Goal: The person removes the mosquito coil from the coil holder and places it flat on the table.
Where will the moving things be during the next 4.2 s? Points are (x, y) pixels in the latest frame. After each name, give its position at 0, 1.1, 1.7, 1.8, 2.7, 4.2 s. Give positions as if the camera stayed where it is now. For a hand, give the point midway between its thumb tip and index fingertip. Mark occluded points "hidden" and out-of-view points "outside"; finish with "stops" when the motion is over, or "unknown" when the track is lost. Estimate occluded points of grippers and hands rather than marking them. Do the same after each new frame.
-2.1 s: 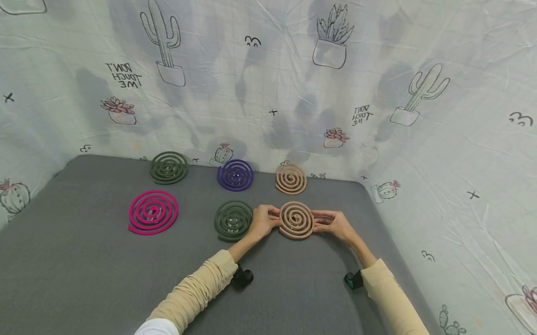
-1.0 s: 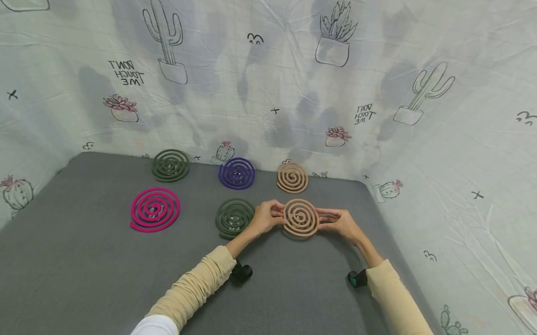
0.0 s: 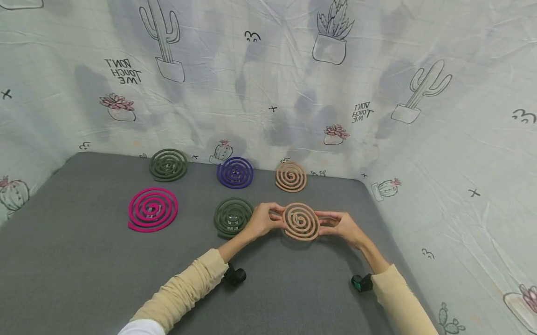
tan mosquito coil: (300, 221) (301, 232) (304, 237) (304, 239) (305, 243) (305, 247)
left hand: (285, 219) (285, 230) (287, 236) (288, 236) (287, 244) (289, 247)
right hand: (315, 225) (316, 233) (318, 238) (319, 239) (321, 243) (318, 249)

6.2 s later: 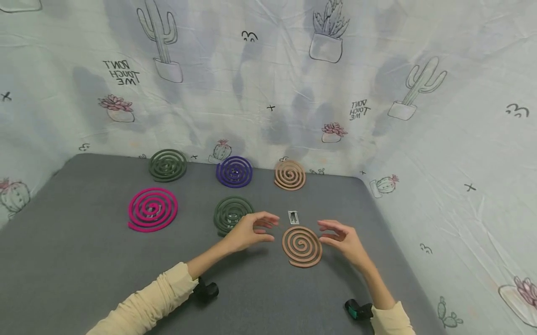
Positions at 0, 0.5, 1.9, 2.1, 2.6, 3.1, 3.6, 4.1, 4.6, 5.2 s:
left hand: (274, 232) (252, 222) (210, 211) (208, 211) (211, 213) (212, 213) stops
right hand: (319, 234) (303, 226) (257, 214) (254, 216) (251, 216) stops

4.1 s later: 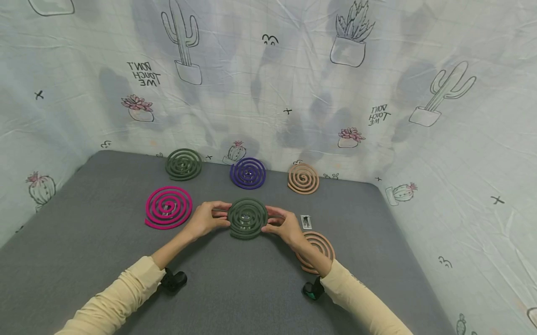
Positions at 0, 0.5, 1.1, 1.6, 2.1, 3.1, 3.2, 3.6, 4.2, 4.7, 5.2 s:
dark green mosquito coil: (248, 219) (246, 218) (247, 219) (246, 220) (247, 219) (246, 218) (246, 221) (245, 225) (246, 232) (248, 238) (247, 246)
left hand: (227, 217) (226, 218) (227, 218) (226, 218) (226, 216) (225, 218) (225, 220) (224, 225) (225, 233) (226, 240) (225, 248)
right hand: (261, 220) (259, 218) (260, 220) (259, 221) (260, 220) (260, 220) (260, 222) (260, 226) (260, 234) (263, 240) (261, 248)

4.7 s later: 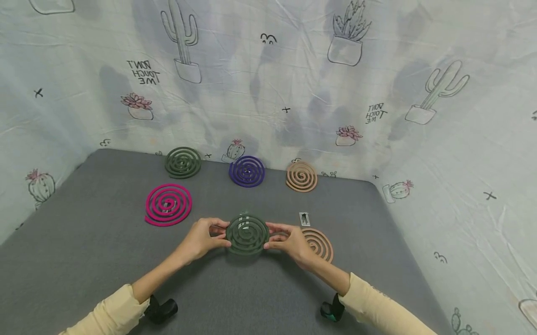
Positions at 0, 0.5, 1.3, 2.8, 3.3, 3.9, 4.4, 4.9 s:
dark green mosquito coil: (248, 234) (246, 243) (244, 247) (241, 251) stops
left hand: (226, 236) (225, 244) (224, 247) (221, 249) (221, 250) (220, 249) (219, 249) (206, 238)
right hand: (262, 237) (260, 244) (258, 247) (255, 253) (255, 254) (256, 254) (255, 255) (257, 239)

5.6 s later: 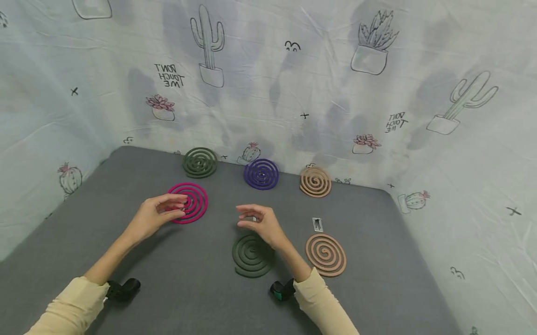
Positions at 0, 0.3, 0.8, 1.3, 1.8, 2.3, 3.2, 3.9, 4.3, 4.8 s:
left hand: (179, 208) (167, 204) (156, 202) (156, 201) (161, 201) (162, 200) (161, 201) (163, 204) (164, 207) (164, 211)
right hand: (234, 218) (214, 212) (208, 204) (202, 208) (199, 207) (199, 206) (199, 206) (201, 209) (201, 212) (204, 216)

